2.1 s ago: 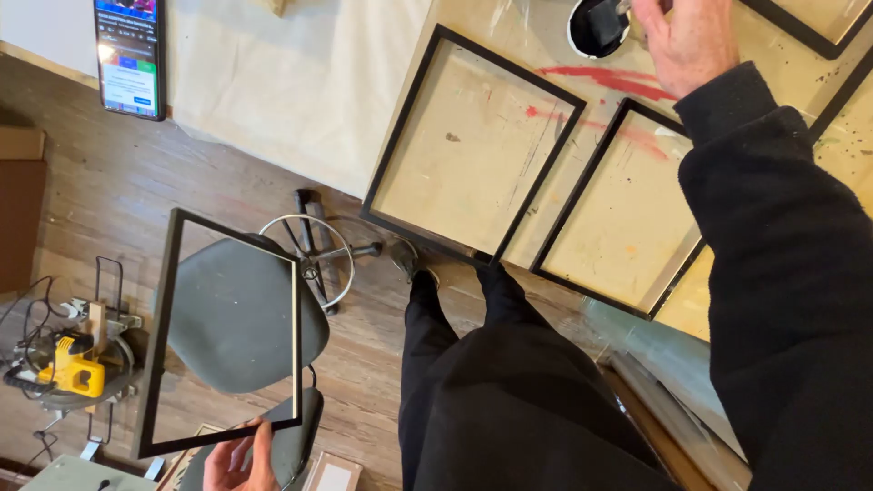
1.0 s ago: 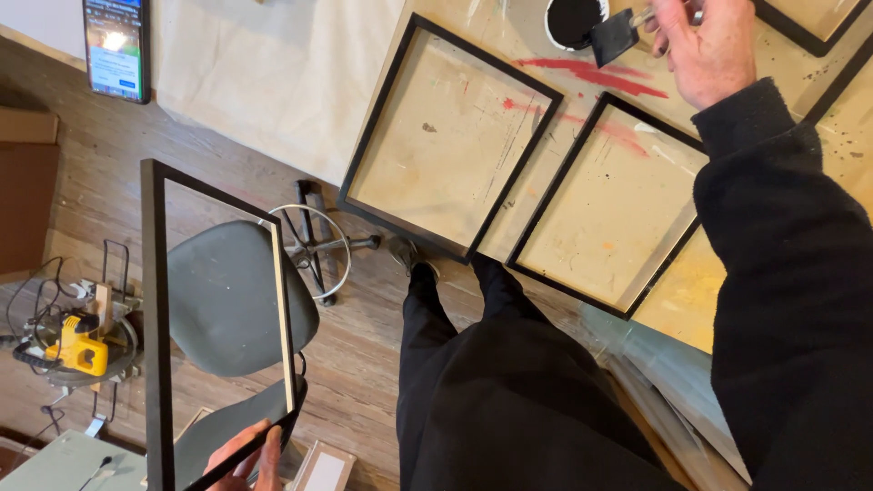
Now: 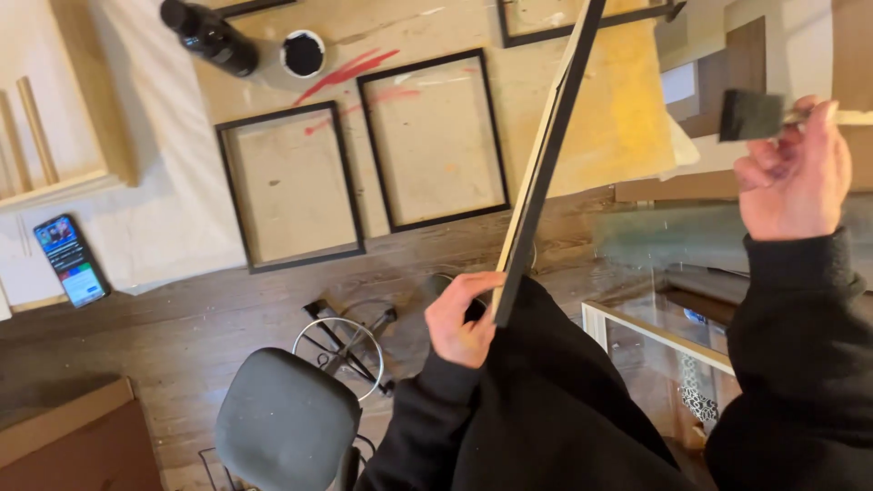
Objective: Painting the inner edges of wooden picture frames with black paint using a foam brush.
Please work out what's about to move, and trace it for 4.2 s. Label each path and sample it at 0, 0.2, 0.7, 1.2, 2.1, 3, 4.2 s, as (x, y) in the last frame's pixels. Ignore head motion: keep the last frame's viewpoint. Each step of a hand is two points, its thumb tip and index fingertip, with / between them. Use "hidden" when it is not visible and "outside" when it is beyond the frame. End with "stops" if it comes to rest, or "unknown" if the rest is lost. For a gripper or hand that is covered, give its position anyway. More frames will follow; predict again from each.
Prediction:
black wooden picture frame: (548, 157) (600, 156) (607, 190) (599, 197) (599, 196) (607, 191) (609, 173)
black foam brush with wooden handle: (794, 117) (763, 155) (651, 199) (613, 208) (600, 212) (612, 171) (622, 139)
left hand: (501, 293)/(496, 277) (558, 276)/(554, 262) (587, 267)/(581, 254) (585, 270)/(577, 253) (583, 268)/(577, 248) (582, 270)/(578, 249) (586, 281)/(582, 251)
right hand: (835, 111)/(801, 128) (792, 145)/(773, 155) (655, 193)/(648, 196) (612, 209)/(605, 211) (592, 219)/(588, 211) (606, 178)/(601, 174) (630, 155)/(628, 144)

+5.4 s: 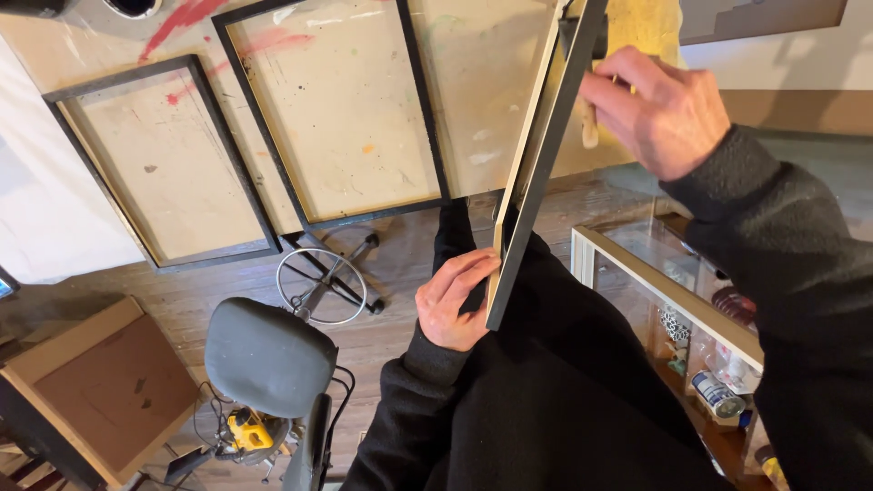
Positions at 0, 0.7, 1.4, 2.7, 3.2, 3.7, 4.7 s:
black wooden picture frame: (546, 150) (540, 150) (540, 153) (559, 105) (564, 158) (564, 165) (566, 153)
black foam brush with wooden handle: (587, 79) (560, 172) (549, 238) (750, 83) (656, 144) (566, 143) (595, 56)
left hand: (497, 282)/(494, 259) (494, 277)/(486, 260) (491, 270)/(484, 258) (524, 202)/(530, 161) (550, 168)/(559, 112) (561, 145)/(565, 85) (558, 148)/(554, 98)
right hand: (596, 106)/(586, 96) (580, 187)/(550, 173) (579, 234)/(557, 231) (760, 73)/(747, 81) (648, 151)/(645, 134) (552, 160)/(562, 147) (579, 74)/(592, 76)

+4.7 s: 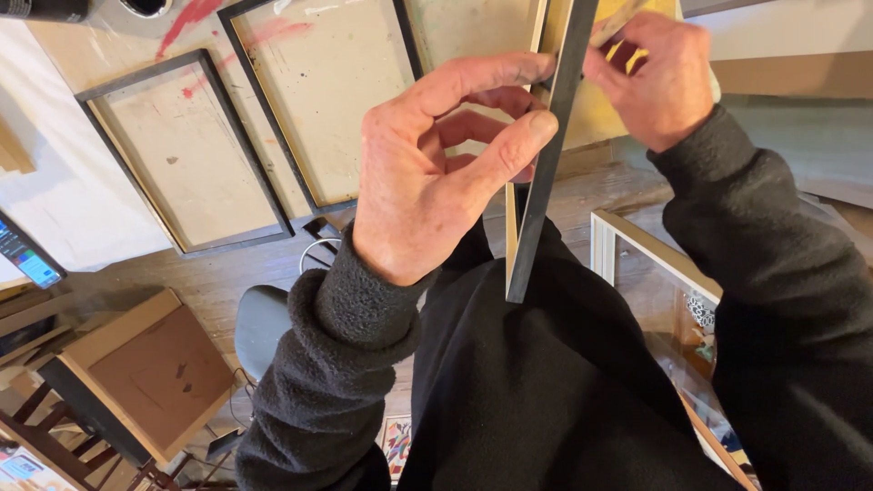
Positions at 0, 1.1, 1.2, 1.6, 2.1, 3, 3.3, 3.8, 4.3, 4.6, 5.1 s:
black wooden picture frame: (551, 134) (544, 111) (543, 111) (541, 111) (537, 115) (524, 127) (530, 131) (536, 132) (535, 129) (544, 120) (544, 83)
black foam brush with wooden handle: (597, 41) (561, 31) (560, 32) (556, 33) (552, 43) (545, 68) (574, 63) (695, 43) (660, 16) (672, 12) (616, 95)
left hand: (543, 129)/(538, 80) (530, 127)/(529, 80) (531, 128)/(530, 79) (528, 132)/(528, 73) (527, 134)/(525, 77) (518, 140)/(517, 84) (522, 139)/(519, 87) (529, 144)/(521, 116) (478, 222)/(484, 205) (499, 233)/(499, 217) (499, 225)/(493, 203)
right hand: (581, 60)/(596, 61) (565, 73)/(573, 53) (567, 81)/(569, 59) (562, 83)/(567, 57) (568, 90)/(565, 68) (566, 123)/(555, 102) (580, 216)/(554, 199) (622, 86)/outside (603, 78)/outside (608, 70)/outside outside

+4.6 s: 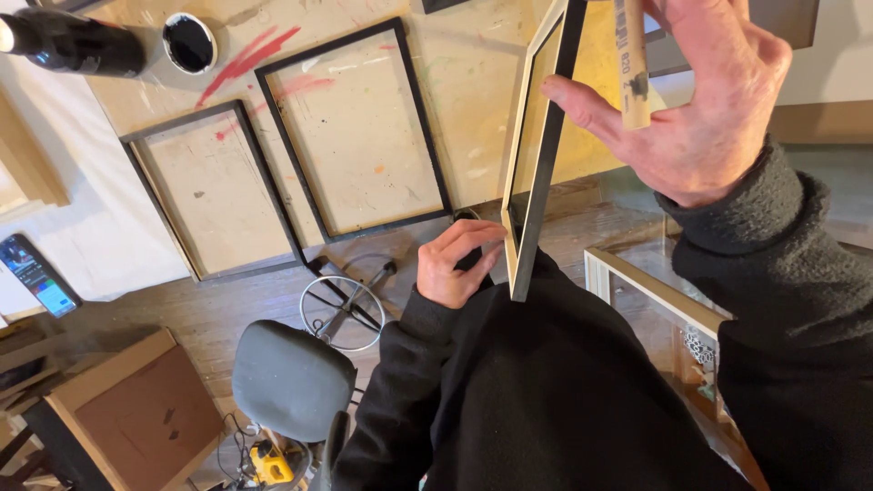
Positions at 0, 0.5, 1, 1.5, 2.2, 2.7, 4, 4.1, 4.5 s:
black wooden picture frame: (537, 143) (537, 109) (522, 163) (520, 162) (523, 153) (522, 138) (524, 125) stops
black foam brush with wooden handle: (632, 55) (596, 124) (577, 160) (541, 176) (551, 149) (577, 70) (551, 62) (550, 75) (548, 91)
left hand: (499, 248)/(499, 232) (502, 228)/(497, 208) (515, 173)/(518, 148) (518, 152)/(519, 129) stops
right hand: (587, 99)/(639, 3) (841, 50)/(829, 63) (574, 157)/(577, 149) (532, 188)/(540, 173) (536, 165)/(542, 151) (565, 89)/(580, 89) (563, 86)/(557, 74) (560, 94)/(557, 84) (558, 109)/(557, 102)

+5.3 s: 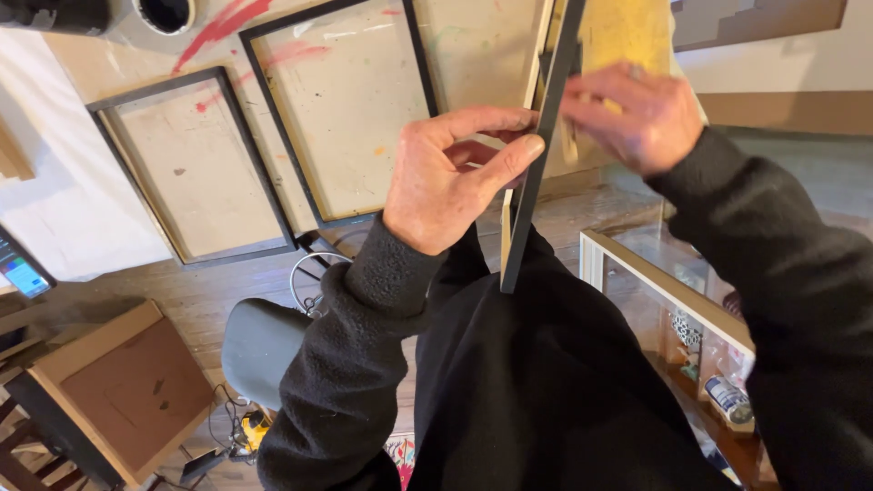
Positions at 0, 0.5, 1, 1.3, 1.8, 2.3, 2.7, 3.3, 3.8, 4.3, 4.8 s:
black wooden picture frame: (543, 132) (542, 137) (538, 139) (539, 138) (546, 140) (539, 135) (558, 138) (556, 174) (546, 164) (541, 157) (531, 145)
black foam brush with wooden handle: (566, 98) (560, 131) (559, 165) (561, 233) (631, 93) (610, 83) (732, 71) (638, 125) (561, 143) (562, 151) (559, 128)
left hand: (532, 150)/(536, 120) (534, 151)/(537, 124) (531, 150)/(534, 124) (530, 147)/(532, 121) (538, 150)/(529, 121) (492, 255)/(493, 234) (509, 264)/(510, 250) (537, 222)/(542, 183) (533, 171)/(538, 132) (529, 174)/(533, 135) (521, 175)/(524, 135)
right hand: (576, 129)/(558, 111) (575, 164)/(557, 148) (574, 194)/(550, 178) (591, 249)/(559, 234) (579, 100)/(627, 41) (571, 103)/(600, 32) (695, 54)/outside (656, 118)/(651, 112) (551, 154)/(563, 141) (548, 149)/(558, 136) (554, 118)/(568, 113)

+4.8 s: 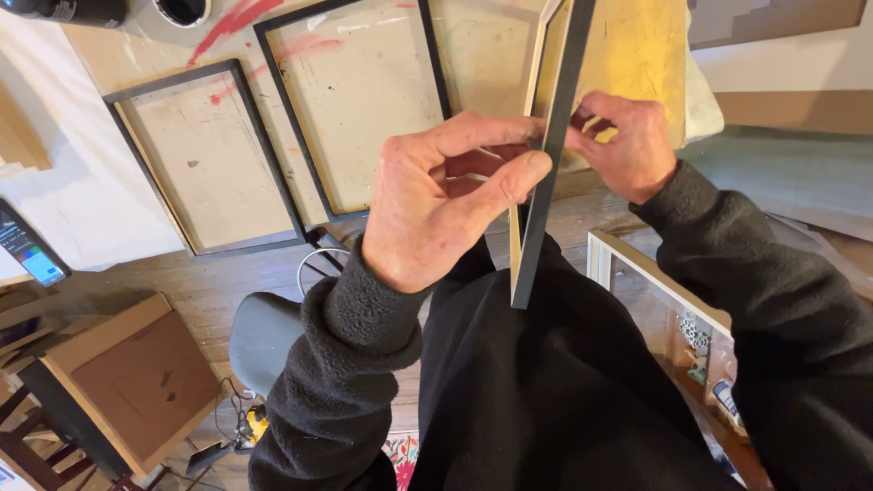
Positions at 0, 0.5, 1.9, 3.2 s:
black foam brush with wooden handle: (573, 127) (575, 104) (569, 101) (606, 202)
left hand: (537, 170)/(540, 130) (540, 170)/(539, 133) (538, 181)/(539, 147) (535, 186)/(535, 149)
right hand: (568, 116)/(582, 111) (579, 85)/(591, 80) (588, 137)/(584, 129) (626, 232)/(611, 219)

